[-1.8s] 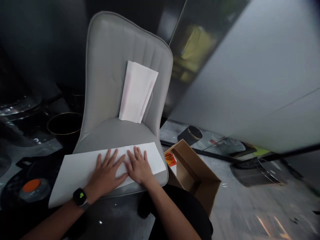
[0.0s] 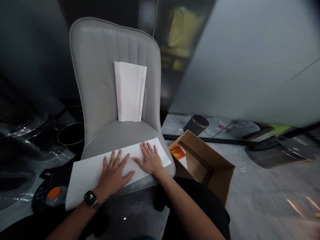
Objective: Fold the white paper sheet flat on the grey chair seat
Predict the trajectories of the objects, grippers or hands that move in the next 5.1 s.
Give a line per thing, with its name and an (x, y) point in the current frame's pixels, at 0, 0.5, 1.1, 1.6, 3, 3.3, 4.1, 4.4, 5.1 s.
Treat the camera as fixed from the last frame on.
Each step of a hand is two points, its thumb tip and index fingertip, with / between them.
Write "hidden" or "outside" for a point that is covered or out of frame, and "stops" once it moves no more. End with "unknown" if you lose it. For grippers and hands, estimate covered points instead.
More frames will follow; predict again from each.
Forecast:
left hand: (132, 171)/(128, 155) (132, 170)/(128, 155) (132, 170)/(128, 154) (133, 171)/(129, 155) (132, 174)/(129, 159) (131, 172)/(128, 156) (131, 171)/(127, 155) (131, 171)/(127, 155) (141, 168)/(140, 153)
right hand: (134, 158)/(141, 144) (144, 149)/(154, 139) (142, 153)/(146, 142) (138, 163)/(143, 149) (122, 163)/(124, 152) (139, 151)/(149, 141) (141, 151)/(150, 140) stops

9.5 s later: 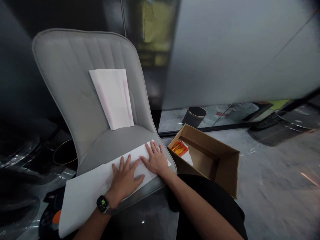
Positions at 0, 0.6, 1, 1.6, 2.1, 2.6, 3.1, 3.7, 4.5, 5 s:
long folded white paper sheet: (115, 179) (120, 177) (121, 177) (118, 176) (116, 177) (116, 178) (118, 177) (117, 176) (120, 178) (121, 177)
left hand: (140, 174)/(138, 161) (148, 167)/(148, 155) (150, 165)/(148, 155) (150, 165)/(149, 152) (148, 167)/(148, 154) (147, 167)/(148, 154) (148, 167)/(148, 154) (148, 167)/(148, 154) (151, 170)/(149, 156) (165, 170)/(165, 157)
right hand: (140, 156)/(147, 144) (154, 153)/(150, 145) (154, 156)/(151, 146) (154, 155)/(151, 145) (154, 155)/(151, 145) (153, 155)/(151, 144) (151, 154)/(151, 144) unknown

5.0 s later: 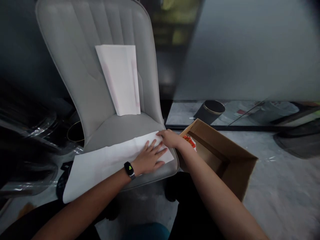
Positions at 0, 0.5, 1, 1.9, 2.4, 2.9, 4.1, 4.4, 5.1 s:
left hand: (165, 162)/(167, 149) (164, 163)/(167, 150) (173, 176)/(174, 155) (174, 185)/(172, 161) (164, 198)/(160, 169) (163, 188)/(163, 172) (148, 196)/(145, 172) (141, 193)/(145, 171) (140, 183)/(143, 169)
right hand: (162, 141)/(155, 135) (158, 130)/(165, 125) unknown

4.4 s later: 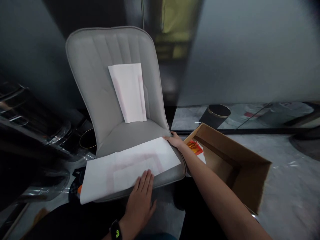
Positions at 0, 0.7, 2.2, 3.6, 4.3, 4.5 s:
long folded white paper sheet: (131, 166) (133, 167) (138, 172) (137, 170) (139, 171) (140, 171)
left hand: (151, 197)/(154, 175) (150, 186)/(151, 173) (126, 181)/(123, 166) (125, 180)/(120, 164) (125, 182)/(120, 165) (126, 183)/(119, 166)
right hand: (163, 136)/(169, 131) (144, 157)/(145, 145) (146, 161)/(147, 149) stops

